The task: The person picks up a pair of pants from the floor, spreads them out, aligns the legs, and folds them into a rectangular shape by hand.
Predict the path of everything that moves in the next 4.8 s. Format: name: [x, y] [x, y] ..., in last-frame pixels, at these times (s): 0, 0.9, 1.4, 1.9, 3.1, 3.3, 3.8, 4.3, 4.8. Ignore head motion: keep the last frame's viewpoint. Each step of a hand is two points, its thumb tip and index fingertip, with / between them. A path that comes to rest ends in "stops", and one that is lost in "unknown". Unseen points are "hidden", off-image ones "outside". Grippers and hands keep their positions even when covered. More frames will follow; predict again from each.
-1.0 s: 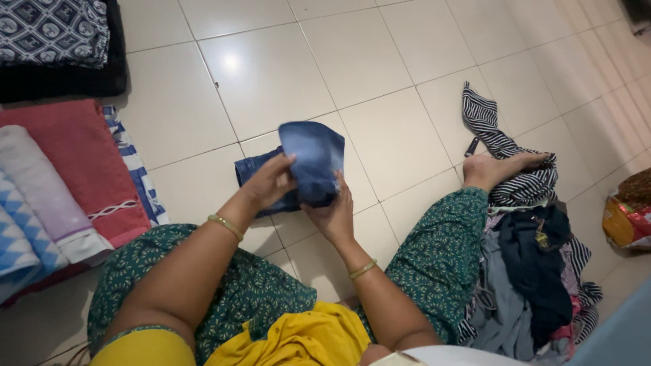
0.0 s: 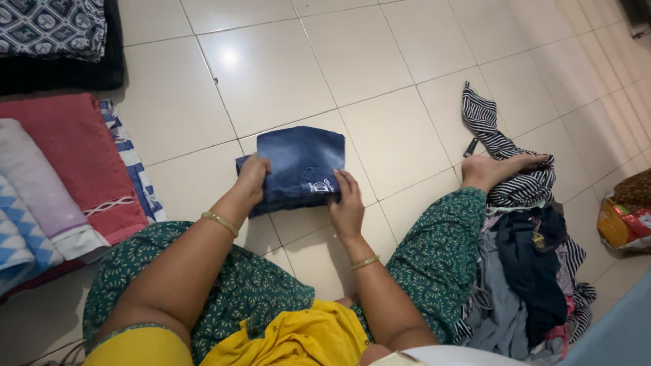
blue denim pants: [296, 171] [303, 178] [301, 181] [300, 180] [300, 174] [298, 174] [293, 183] stops
left hand: [270, 165]/[273, 158] [268, 164]/[253, 137] [304, 195]/[303, 163] [274, 161]/[237, 138] [266, 158]/[249, 148] [274, 159]/[257, 152] [264, 172]/[241, 162] [268, 174]/[245, 173] [280, 179]/[277, 137]
right hand: [333, 196]/[336, 169] [320, 208]/[327, 183] [312, 197]/[329, 174] [349, 181]/[359, 173] [333, 204]/[338, 182] [325, 208]/[335, 184] [304, 206]/[315, 179] [293, 207]/[301, 183] [303, 200]/[307, 178]

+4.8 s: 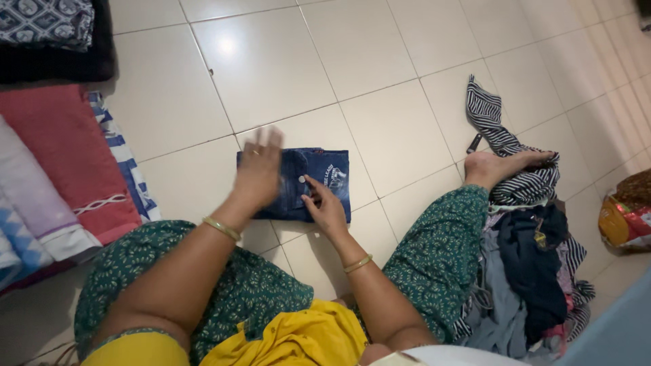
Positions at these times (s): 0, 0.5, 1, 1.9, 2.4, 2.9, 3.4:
blue denim pants: [295, 184] [295, 183] [295, 183] [291, 227] [308, 220] [326, 250] [336, 249]
left hand: [280, 177]/[277, 134] [297, 201]/[292, 151] [299, 201]/[291, 149] [292, 234]/[275, 194] [278, 214]/[278, 208] [321, 254]/[321, 250] [260, 191]/[270, 186]
right hand: [302, 198]/[307, 177] [304, 202]/[306, 184] [299, 187]/[315, 158] [307, 263]/[329, 233] [311, 297]/[333, 259] [350, 273]/[328, 260] [350, 271]/[352, 251]

